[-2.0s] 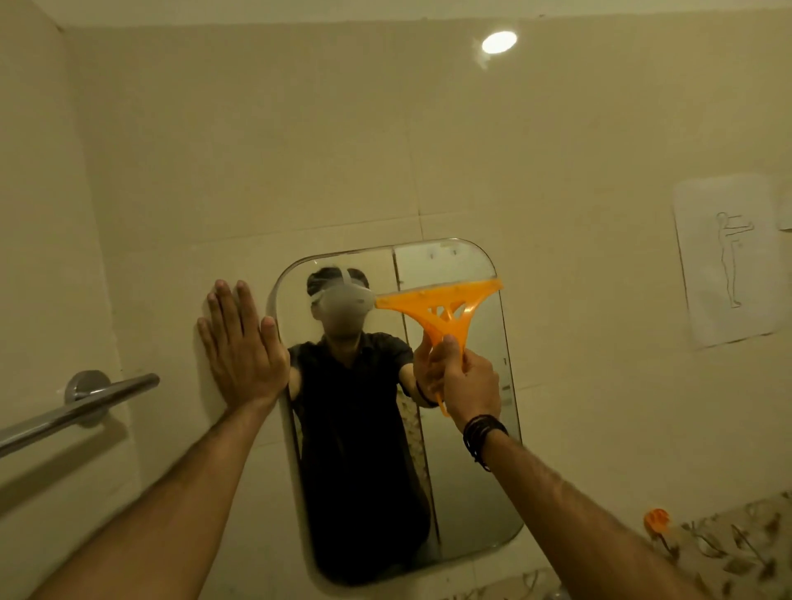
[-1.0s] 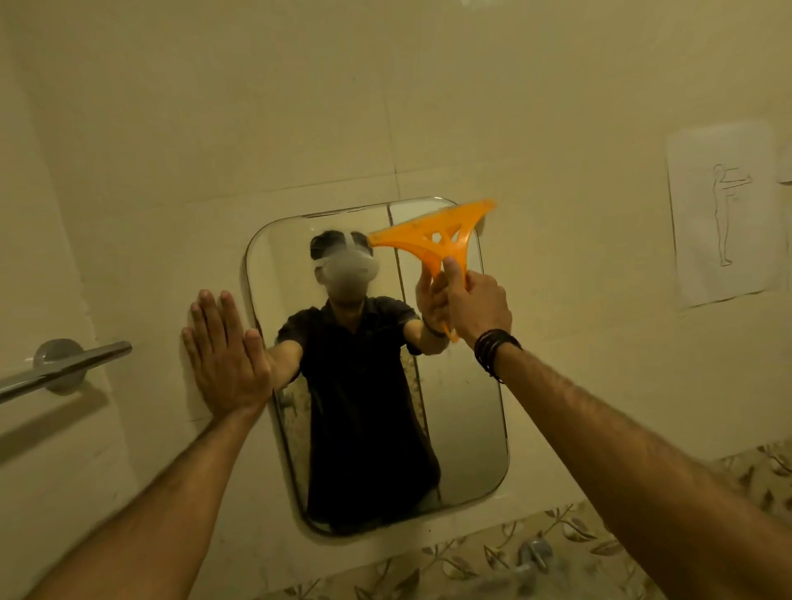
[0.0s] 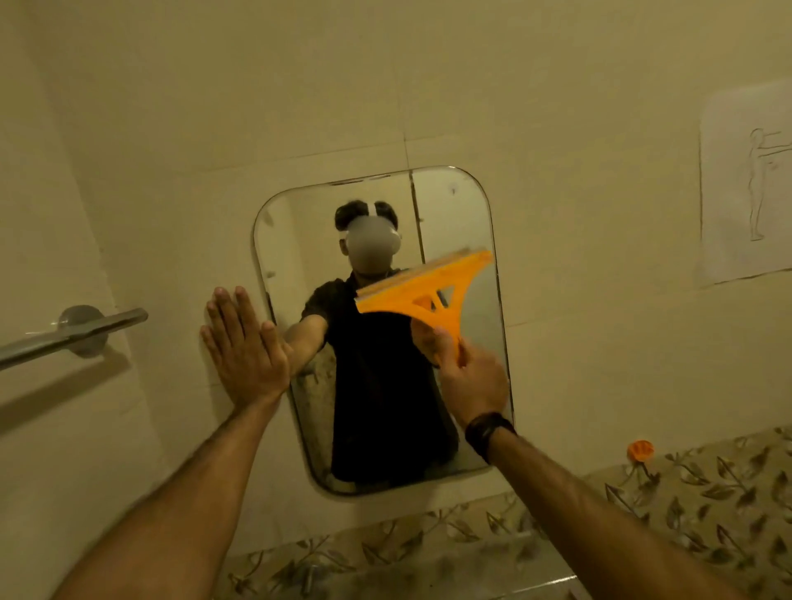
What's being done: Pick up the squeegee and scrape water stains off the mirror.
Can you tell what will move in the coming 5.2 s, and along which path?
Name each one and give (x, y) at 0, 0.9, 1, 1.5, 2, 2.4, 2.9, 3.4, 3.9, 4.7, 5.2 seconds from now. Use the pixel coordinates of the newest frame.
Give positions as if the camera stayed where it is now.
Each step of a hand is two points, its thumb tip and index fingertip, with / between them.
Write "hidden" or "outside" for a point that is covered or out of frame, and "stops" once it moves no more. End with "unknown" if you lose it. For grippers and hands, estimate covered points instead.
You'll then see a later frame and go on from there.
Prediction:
orange squeegee: (437, 304) (456, 373) (461, 329) (469, 378) (481, 469) (477, 407) (484, 488) (476, 441) (478, 503) (412, 500) (504, 500)
left hand: (258, 324)/(229, 296) (259, 326)/(229, 297) (260, 327)/(229, 298) (256, 326)/(226, 298) (263, 353)/(233, 326) (266, 359)/(235, 330) (268, 359)/(238, 330) (270, 359)/(236, 331) stops
right hand: (442, 331)/(447, 369) (464, 400)/(471, 442) (465, 356)/(471, 397) (472, 401)/(475, 442) (489, 493)/(496, 542) (482, 430)/(486, 476) (490, 510)/(500, 565) (486, 466)/(497, 514) (483, 524)/(496, 580) (425, 523)/(456, 541) (515, 523)/(542, 546)

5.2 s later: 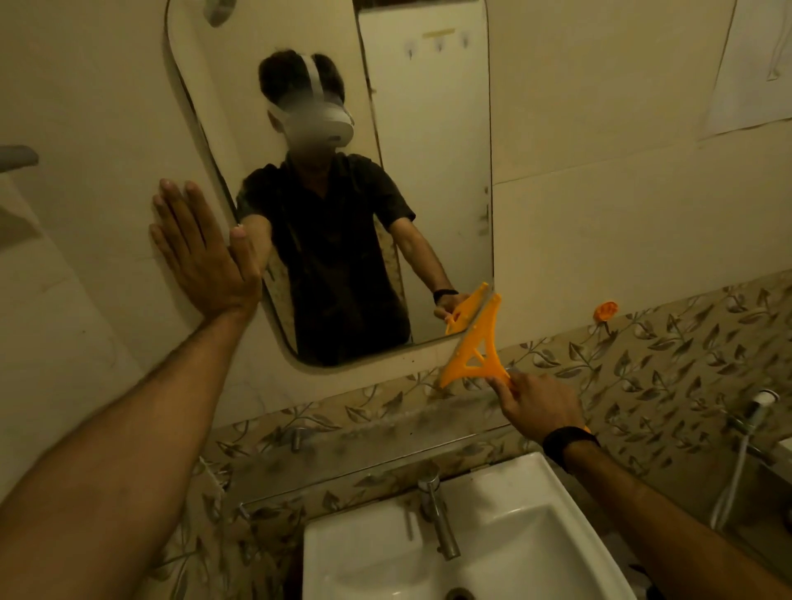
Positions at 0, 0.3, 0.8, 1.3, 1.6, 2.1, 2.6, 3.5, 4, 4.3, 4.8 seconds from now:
orange squeegee: (481, 359) (481, 327) (356, 306) (380, 383) (380, 324) (366, 258) (314, 112) (242, 9) (304, 178) (313, 211) (305, 105)
left hand: (229, 224)/(176, 188) (228, 225)/(174, 189) (229, 224)/(177, 189) (229, 225)/(178, 189) (230, 225)/(178, 189) (231, 227)/(181, 191) (166, 123)/(110, 66) (168, 105)/(115, 47) (166, 107)/(113, 48) (171, 124)/(118, 68) (179, 143)/(125, 91)
right hand: (492, 376)/(514, 393) (493, 347)/(512, 386) (359, 334)/(362, 365) (384, 402)/(400, 439) (389, 348)/(400, 385) (375, 283)/(407, 318) (317, 137)/(325, 175) (243, 33)/(242, 76) (302, 198)/(295, 226) (308, 222)/(307, 251) (304, 123)/(301, 161)

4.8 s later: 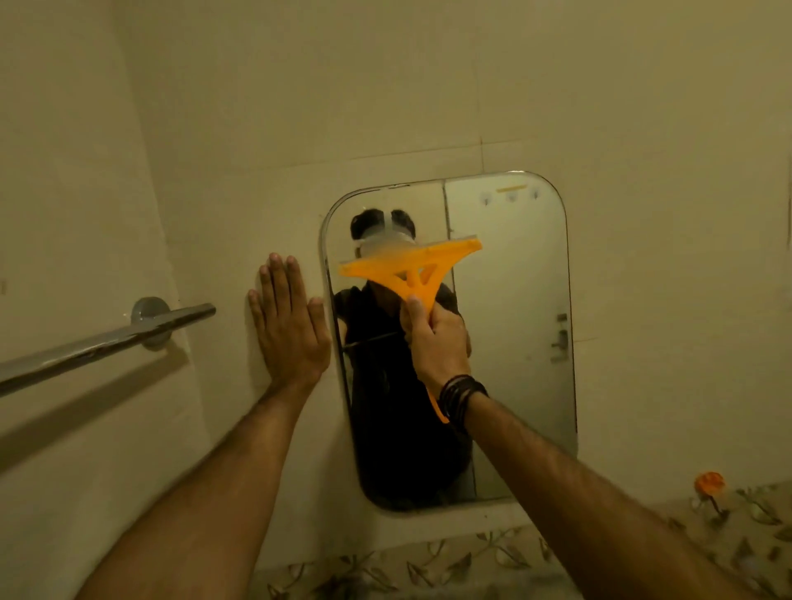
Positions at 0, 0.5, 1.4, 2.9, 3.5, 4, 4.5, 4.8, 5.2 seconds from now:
orange squeegee: (416, 278) (418, 429) (424, 435) (452, 553) (494, 544) (518, 514) (560, 462) (565, 458) (574, 462)
left hand: (310, 299)/(283, 263) (315, 326)/(287, 292) (315, 332)/(288, 299) (316, 360)/(289, 327) (316, 360)/(288, 328) (324, 359)/(288, 333) stops
right hand: (414, 292)/(405, 318) (418, 451)/(407, 478) (424, 451)/(409, 467) (453, 569)/outside (497, 552)/(497, 599) (522, 528)/(542, 581) (567, 480)/(583, 528) (571, 472)/(589, 517) (581, 479)/(602, 524)

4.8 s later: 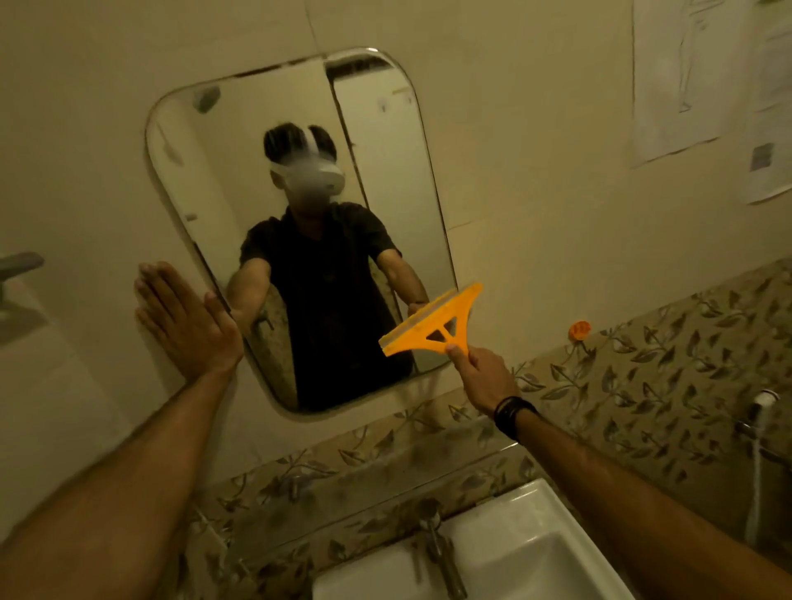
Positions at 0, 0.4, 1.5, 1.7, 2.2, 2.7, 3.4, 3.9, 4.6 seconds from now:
orange squeegee: (445, 334) (451, 335) (288, 228) (253, 200) (217, 160) (268, 134) (357, 144) (229, 153) (386, 123)
left hand: (205, 296)/(153, 273) (205, 295)/(155, 270) (155, 187)/(119, 151) (156, 194)/(121, 156) (159, 202)/(123, 160) (163, 198)/(113, 152) (163, 200)/(123, 156) stops
right hand: (451, 344)/(466, 376) (457, 347)/(474, 378) (283, 234)/(330, 224) (248, 203)/(285, 190) (213, 155)/(258, 159) (263, 124)/(314, 135) (344, 140)/(376, 125) (221, 151)/(281, 149) (377, 120)/(427, 132)

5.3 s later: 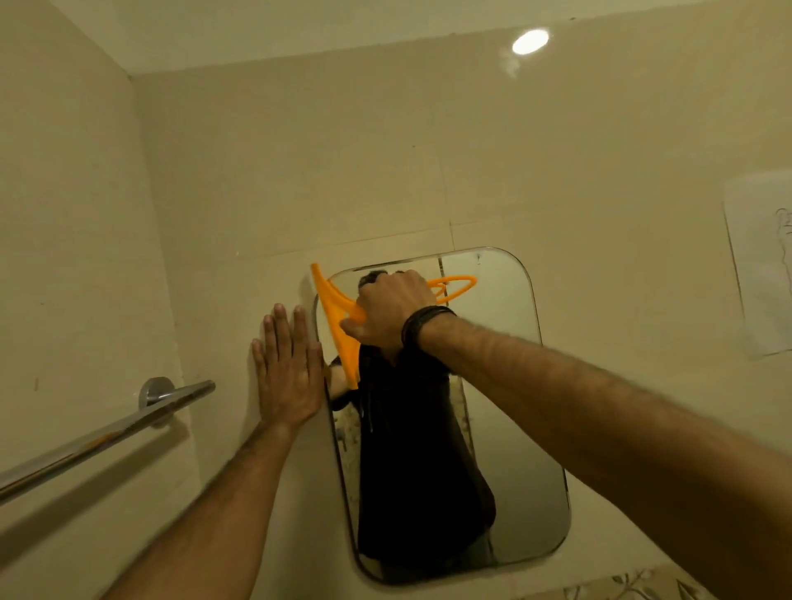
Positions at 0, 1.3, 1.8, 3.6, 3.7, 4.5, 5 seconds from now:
orange squeegee: (350, 322) (546, 308) (527, 322) (574, 563) (574, 514) (461, 377) (493, 559)
left hand: (313, 349)/(291, 313) (310, 348)/(290, 314) (309, 350)/(289, 316) (288, 347)/(270, 328) (298, 354)/(277, 330) (312, 367)/(292, 334) (310, 367)/(289, 335)
right hand: (342, 316)/(381, 313) (549, 301)/(578, 342) (526, 314)/(527, 351) (579, 558)/outside (581, 505)/(580, 562) (465, 379)/(448, 400) (497, 566)/outside

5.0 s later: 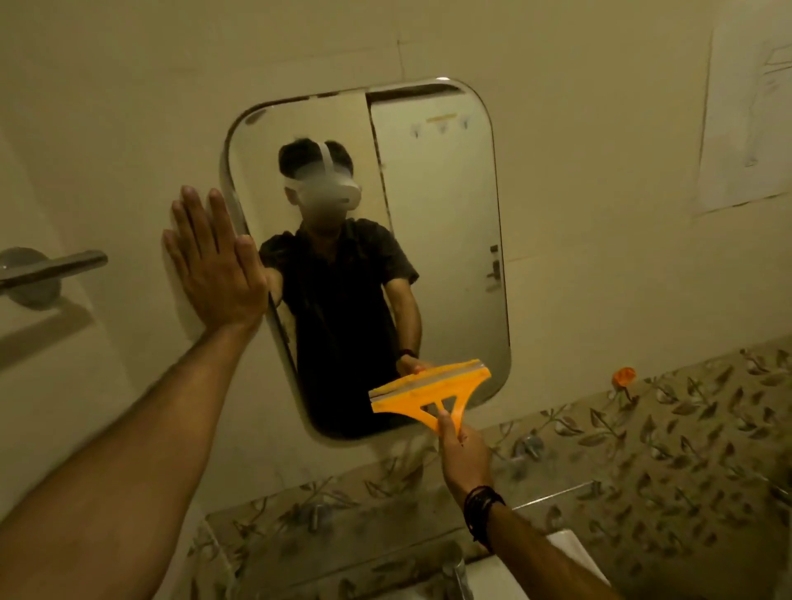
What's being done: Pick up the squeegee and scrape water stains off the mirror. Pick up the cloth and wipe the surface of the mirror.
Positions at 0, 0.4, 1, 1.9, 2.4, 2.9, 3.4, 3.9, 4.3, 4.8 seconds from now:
orange squeegee: (441, 407) (443, 396) (336, 230) (319, 254) (377, 427) (419, 452) (527, 480) outside outside outside
left hand: (233, 234)/(199, 194) (237, 234)/(198, 193) (237, 244)/(207, 204) (235, 293)/(210, 255) (243, 311)/(212, 277) (260, 352)/(225, 322) (450, 491)/(430, 462) outside outside outside
right hand: (444, 412)/(435, 444) (450, 400)/(442, 430) (334, 231)/(332, 256) (315, 251)/(326, 284) (380, 430)/(370, 448) (424, 446)/(423, 486) (535, 478)/(547, 521) outside outside outside

